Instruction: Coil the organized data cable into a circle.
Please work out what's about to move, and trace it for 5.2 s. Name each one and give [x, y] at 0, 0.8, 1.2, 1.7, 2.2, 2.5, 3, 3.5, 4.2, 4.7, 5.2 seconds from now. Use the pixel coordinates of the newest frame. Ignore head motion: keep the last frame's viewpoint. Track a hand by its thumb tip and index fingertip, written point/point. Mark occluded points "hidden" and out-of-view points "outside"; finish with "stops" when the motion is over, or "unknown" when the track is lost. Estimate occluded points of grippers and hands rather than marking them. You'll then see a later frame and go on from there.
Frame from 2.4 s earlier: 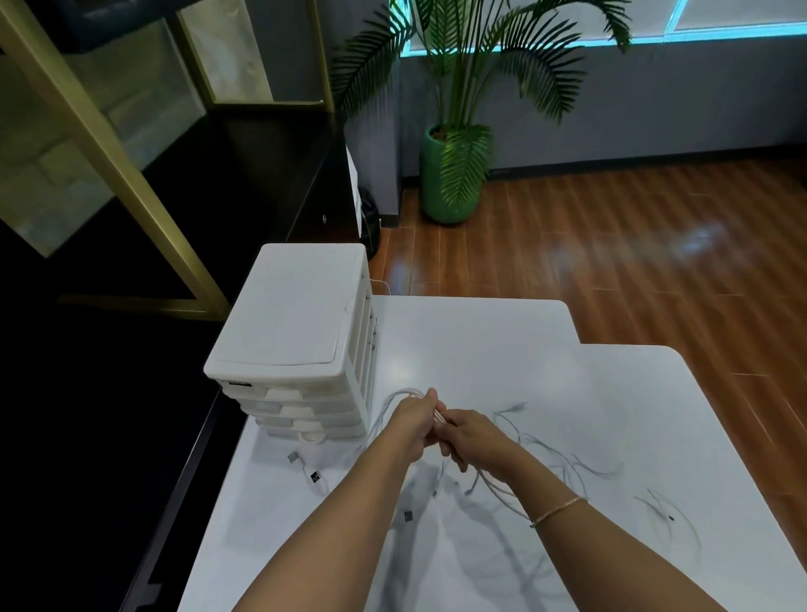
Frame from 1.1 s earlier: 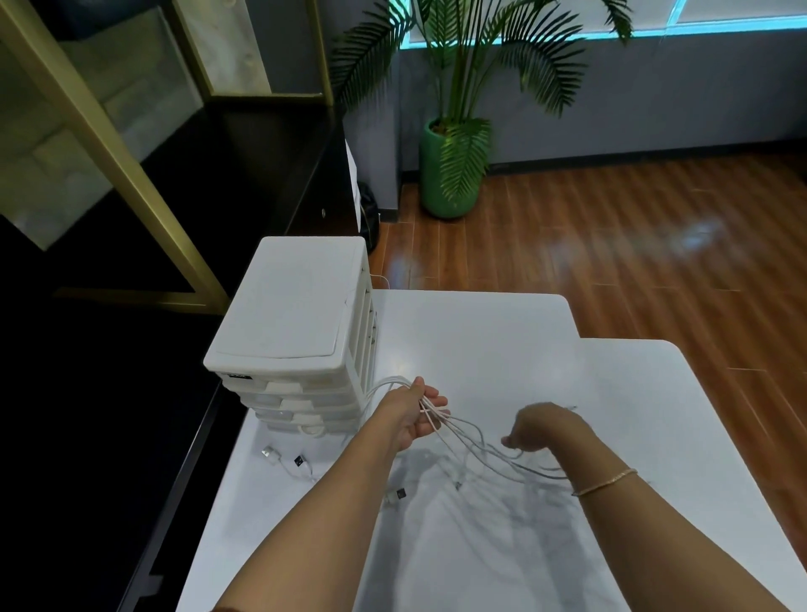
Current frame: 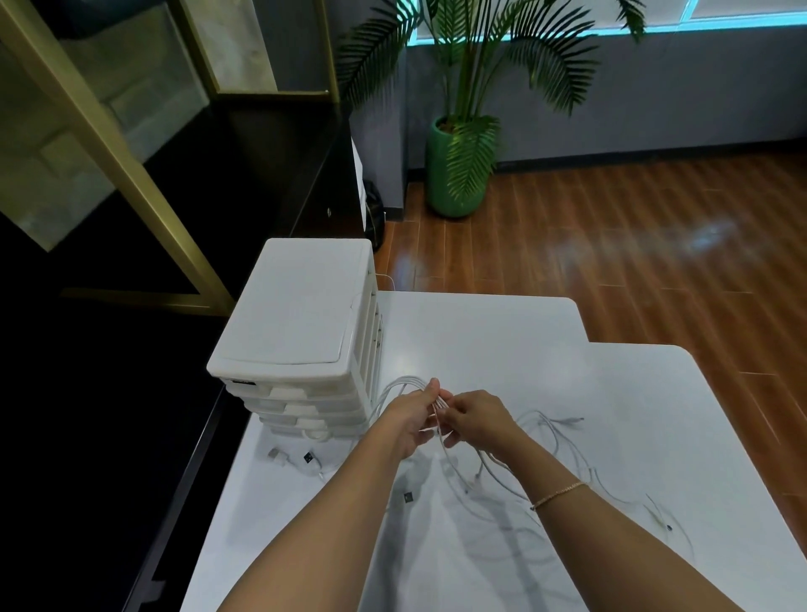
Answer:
bundle of white data cables: [439, 408] [437, 395] [440, 404] [444, 418] [439, 419] [434, 417] [439, 416] [452, 398] [446, 380] [441, 375] [426, 384]
left hand: [435, 381]/[450, 400] [426, 378]/[439, 384] [428, 383]/[439, 389] [430, 400]/[442, 406] [422, 404]/[435, 410] [422, 399]/[434, 402] [425, 397]/[439, 402] [443, 370]/[443, 393] [408, 397]/[408, 429] [373, 429]/[373, 461] [347, 452]/[350, 442]
right hand: [441, 410]/[440, 429] [445, 397]/[438, 413] [441, 416]/[433, 427] [442, 429]/[446, 456] [444, 424]/[441, 448] [448, 430]/[446, 454] [447, 420]/[446, 446] [460, 398]/[463, 422] [470, 374]/[461, 394] [477, 384]/[478, 358] [450, 381]/[449, 387]

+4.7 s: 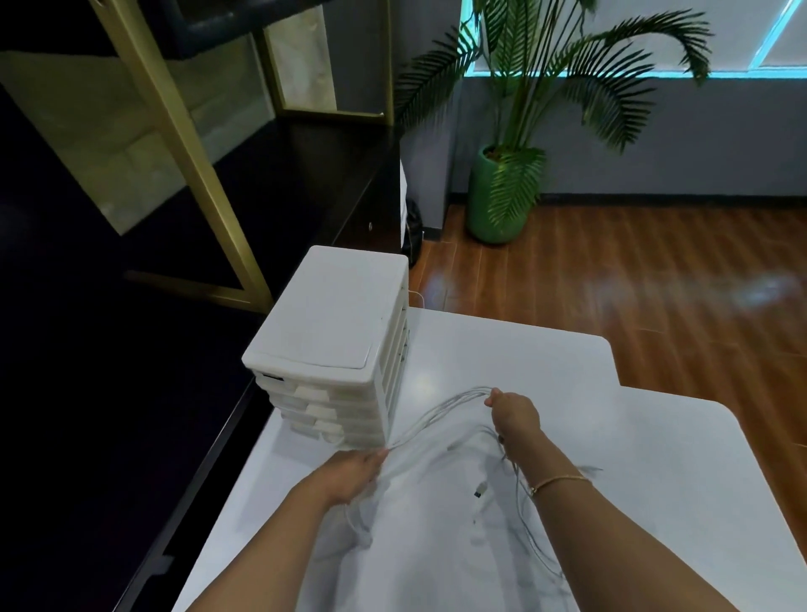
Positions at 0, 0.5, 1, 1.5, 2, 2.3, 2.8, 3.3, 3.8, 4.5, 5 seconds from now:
bundle of white data cables: [462, 397] [446, 404] [451, 400] [461, 408] [462, 423] [467, 427] [464, 433] [465, 438] [462, 437] [454, 432] [457, 429]
left hand: [388, 441]/[385, 474] [360, 461]/[364, 452] [430, 418]/[422, 405] [465, 411]/[481, 420] [452, 404]/[465, 409] [454, 405]/[467, 411] [445, 406]/[459, 414] [446, 410]/[461, 416] [462, 429]/[474, 439] [448, 418]/[460, 420] [460, 424]/[465, 426]
right hand: [498, 411]/[501, 385] [470, 405]/[468, 410] [476, 398]/[465, 419] [470, 404]/[470, 434] [471, 427]/[464, 463] [480, 449]/[468, 468] [482, 432]/[461, 470] [480, 466]/[472, 478] [473, 455]/[469, 481] [465, 458]/[454, 476] [460, 428]/[475, 460]

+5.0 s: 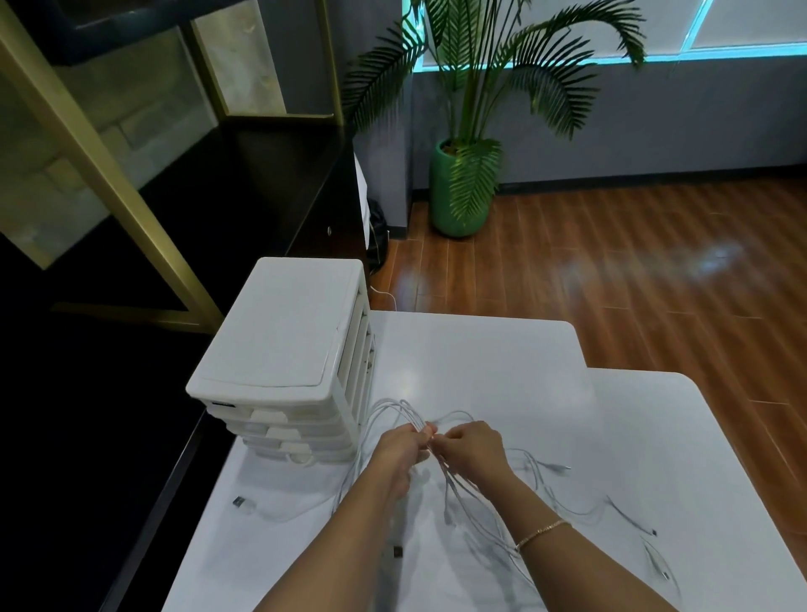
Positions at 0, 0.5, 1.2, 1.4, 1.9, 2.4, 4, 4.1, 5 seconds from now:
bundle of white data cables: [427, 433] [434, 436] [431, 442] [434, 445] [426, 448] [429, 455] [431, 443] [430, 444] [421, 471]
left hand: [431, 427]/[436, 429] [435, 434]/[440, 439] [427, 424]/[436, 429] [428, 424]/[436, 430] [422, 426]/[427, 429] [423, 438]/[431, 438] [419, 413]/[434, 419] [414, 409]/[430, 413] [401, 425]/[417, 430]
right hand: [431, 431]/[448, 463] [444, 447]/[447, 465] [469, 481]/[470, 467] [458, 464]/[455, 471] [463, 464]/[454, 470] [440, 472]/[438, 490] [448, 468]/[436, 487] [448, 470]/[439, 490] [427, 478]/[438, 514]

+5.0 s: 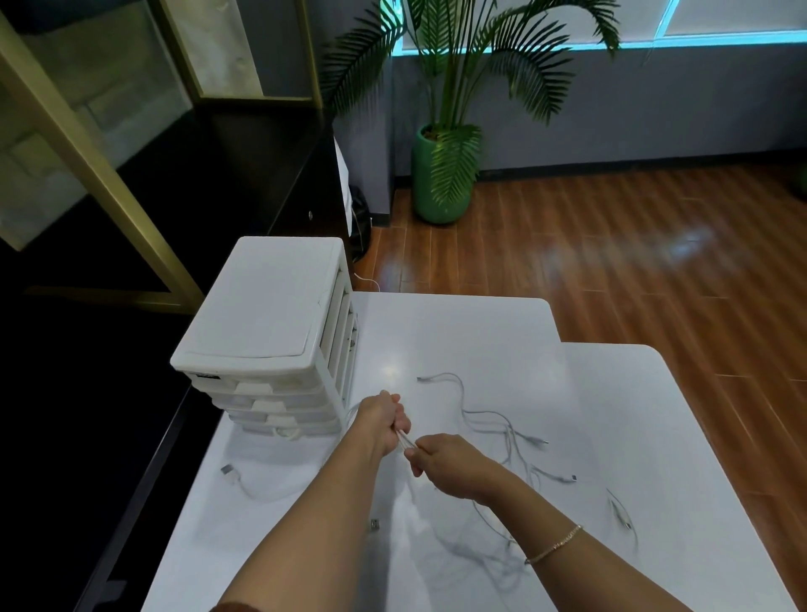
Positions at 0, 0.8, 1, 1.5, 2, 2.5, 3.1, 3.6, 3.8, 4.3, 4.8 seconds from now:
bundle of white data cables: [403, 437] [423, 423] [428, 428] [423, 438] [426, 438] [430, 430] [422, 429] [410, 426] [404, 428] [397, 426] [408, 425]
left hand: [384, 397]/[400, 400] [420, 425]/[435, 420] [426, 426]/[445, 433] [411, 417]/[431, 423] [416, 420]/[434, 427] [417, 413]/[435, 421] [409, 410]/[426, 417] [396, 404]/[412, 410] [390, 408]/[405, 413] [380, 404]/[396, 409] [394, 403]/[410, 409]
right hand: [409, 441]/[418, 472] [436, 437]/[440, 462] [432, 435]/[433, 463] [427, 460]/[425, 486] [434, 444]/[447, 462] [450, 452]/[452, 469] [510, 511]/[523, 503] [486, 458]/[521, 469] [486, 434]/[507, 442] [555, 474]/[565, 456] [495, 471]/[503, 409]

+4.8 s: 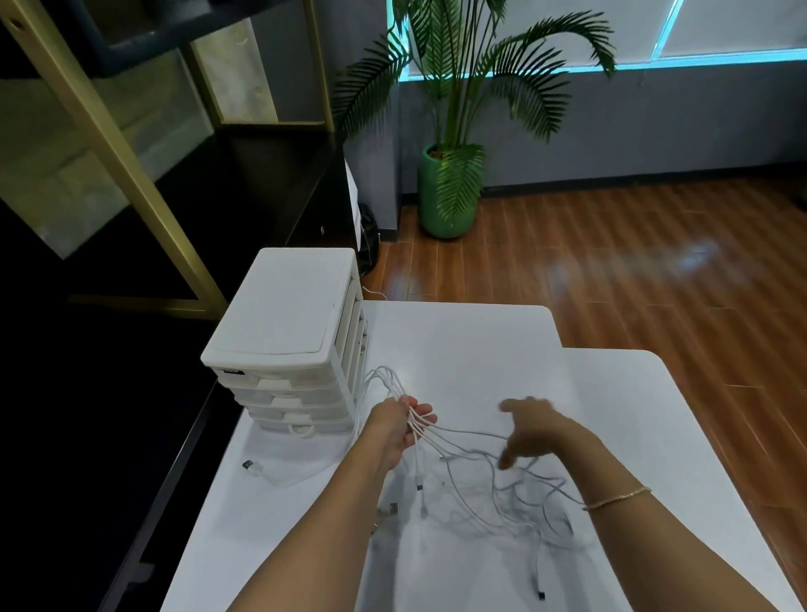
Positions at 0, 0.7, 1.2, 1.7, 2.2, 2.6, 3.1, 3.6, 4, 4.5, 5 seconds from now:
bundle of white data cables: [415, 420] [416, 416] [420, 416] [416, 420] [421, 417] [418, 416] [435, 418] [433, 426] [432, 428] [438, 428] [431, 426]
left hand: [402, 400]/[417, 405] [409, 396]/[423, 403] [410, 397]/[426, 404] [406, 397]/[421, 404] [422, 411]/[429, 403] [423, 407]/[429, 406] [432, 406]/[443, 411] [431, 415]/[438, 416] [428, 408]/[436, 411] stops
right hand: [497, 462]/[504, 406] [421, 425]/[412, 433] [417, 430]/[414, 440] [417, 435]/[416, 453] [432, 421]/[429, 450] [430, 426]/[428, 405] [444, 425]/[438, 449] [434, 441]/[422, 452] [444, 444]/[443, 457] [438, 464]/[438, 460] [432, 434]/[426, 451]

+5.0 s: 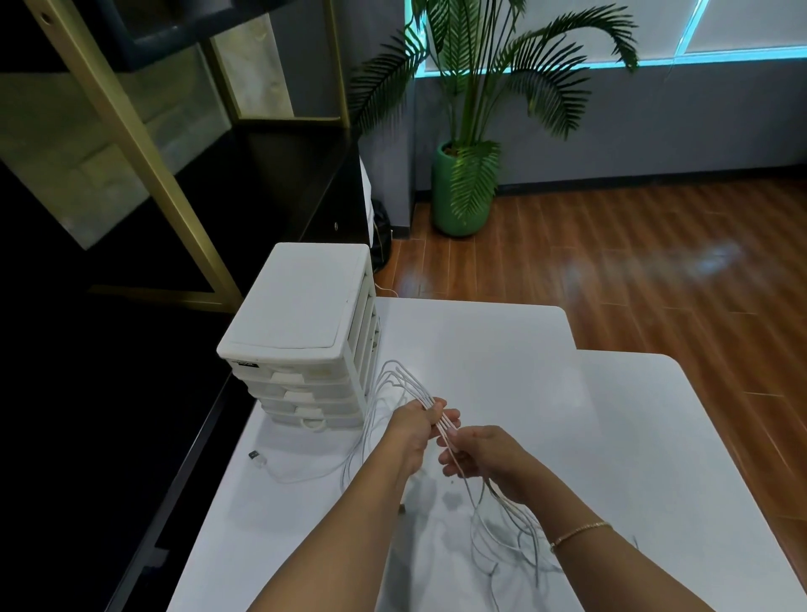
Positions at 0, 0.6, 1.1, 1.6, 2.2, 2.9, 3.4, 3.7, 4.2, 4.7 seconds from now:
bundle of white data cables: [443, 424] [435, 419] [445, 411] [451, 424] [455, 425] [455, 433] [456, 436] [458, 437] [455, 433] [448, 423]
left hand: [438, 406]/[446, 406] [434, 407]/[441, 408] [452, 408]/[465, 419] [446, 406]/[457, 408] [447, 410]/[459, 413] [448, 411]/[460, 415] [444, 408]/[458, 413] [447, 409]/[459, 414] [442, 405]/[453, 410] [439, 397]/[449, 401]
right hand: [443, 432]/[437, 448] [440, 426]/[436, 437] [453, 412]/[442, 422] [462, 444]/[445, 447] [463, 445]/[456, 457] [464, 472]/[461, 465] [470, 459]/[458, 468] [488, 482]/[473, 483] [514, 488]/[493, 490] [561, 483]/[545, 493]

